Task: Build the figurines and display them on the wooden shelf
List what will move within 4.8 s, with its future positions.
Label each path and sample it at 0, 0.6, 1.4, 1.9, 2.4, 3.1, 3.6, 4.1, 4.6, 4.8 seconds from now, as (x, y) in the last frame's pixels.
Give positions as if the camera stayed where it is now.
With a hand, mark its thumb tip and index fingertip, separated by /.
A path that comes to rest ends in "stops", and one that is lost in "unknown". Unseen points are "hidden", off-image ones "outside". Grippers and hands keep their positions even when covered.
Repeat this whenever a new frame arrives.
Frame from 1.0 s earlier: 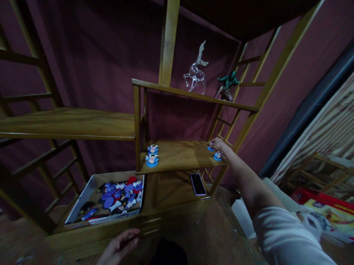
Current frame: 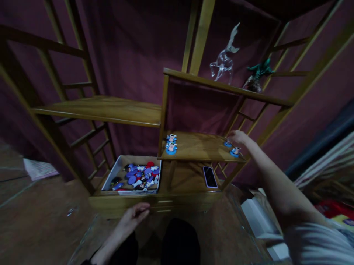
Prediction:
small white and purple figurine: hidden hidden hidden (155, 171) (153, 171) (149, 169) stops
round purple figurine base: hidden hidden hidden hidden hidden (135, 173) (141, 171) stops
left hand: (149, 213)/(149, 207) (133, 169)/(133, 167) (124, 165)/(124, 162) (130, 166)/(130, 164) (131, 179)/(131, 176) (135, 175)/(133, 171) (141, 171)/(140, 169) (141, 170)/(140, 170) stops
right hand: (228, 138)/(228, 137) (153, 184)/(150, 185) (149, 177)/(147, 172) (151, 174)/(154, 170) (151, 174)/(150, 169) (147, 172)/(147, 167) stops

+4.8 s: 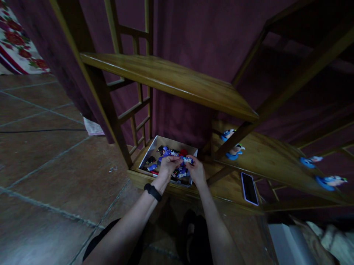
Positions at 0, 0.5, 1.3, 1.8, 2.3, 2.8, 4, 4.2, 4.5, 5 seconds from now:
small white and purple figurine: (188, 160) (183, 164) (185, 159) (185, 159) (187, 161) (188, 161) (190, 167) (190, 168) (187, 161) (184, 158)
round purple figurine base: (183, 160) (179, 167) (183, 165) (183, 165) (183, 163) (182, 161) hidden hidden (181, 161) (183, 165)
left hand: (184, 161)/(182, 159) (180, 164)/(177, 162) (181, 162)/(180, 160) (182, 163)/(179, 160) (187, 166)/(184, 161) (183, 164)/(187, 157) (183, 168)/(190, 161) (184, 168)/(190, 162) (185, 163)/(186, 159) (183, 162)/(181, 161)
right hand: (187, 163)/(186, 156) (186, 166)/(180, 159) (186, 162)/(185, 165) (185, 163)/(183, 162) (186, 164)/(184, 161) (187, 164)/(187, 155) (190, 163)/(189, 158) stops

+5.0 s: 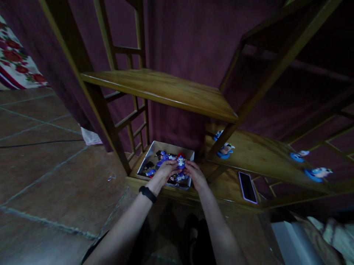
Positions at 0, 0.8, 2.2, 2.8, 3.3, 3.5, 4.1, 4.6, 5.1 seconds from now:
small white and purple figurine: (181, 160) (183, 162) (185, 163) (186, 163) (190, 171) (192, 176) (200, 203) (190, 213) (187, 208)
round purple figurine base: (180, 167) (182, 168) (181, 163) hidden hidden hidden hidden (184, 217) (186, 219)
left hand: (180, 164)/(178, 164) (180, 165)/(179, 163) (181, 165)/(180, 160) (180, 172)/(183, 162) (181, 176)/(186, 167) (182, 182)/(189, 172) (189, 210)/(197, 198) (189, 227)/(192, 213) (186, 218)/(186, 212)
right hand: (186, 164)/(185, 163) (186, 165)/(187, 165) (184, 168)/(184, 161) (185, 167)/(185, 162) (188, 176)/(188, 169) (190, 181)/(190, 173) (198, 209)/(197, 197) (192, 218)/(192, 206) (190, 213)/(188, 205)

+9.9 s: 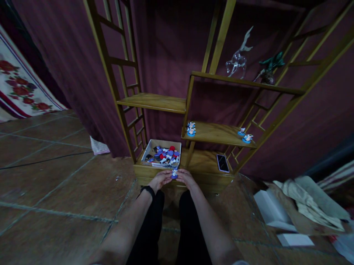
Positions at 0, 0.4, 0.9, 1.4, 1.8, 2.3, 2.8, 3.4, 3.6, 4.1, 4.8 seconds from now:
small white and purple figurine: (174, 172) (176, 171) (177, 171) (179, 170) (178, 171) (179, 172) (180, 170) (179, 171) (180, 171) (182, 171) (186, 170)
round purple figurine base: (174, 177) (174, 177) (176, 175) (178, 175) (177, 176) (177, 177) (179, 174) (179, 175) (179, 175) (181, 175) (183, 172)
left hand: (173, 175)/(172, 172) (173, 175)/(172, 172) (174, 176)/(173, 171) (176, 177)/(176, 171) (176, 177)/(177, 172) (177, 178)/(177, 174) (178, 177)/(179, 173) (178, 176)/(178, 171) stops
right hand: (175, 172)/(176, 172) (175, 172)/(175, 170) (177, 171)/(177, 169) (178, 170)/(178, 171) (178, 172)/(178, 171) (177, 173)/(178, 172) (178, 172)/(178, 172) (181, 169)/(180, 170) (182, 169)/(180, 170) (183, 170)/(182, 170) (188, 167)/(187, 167)

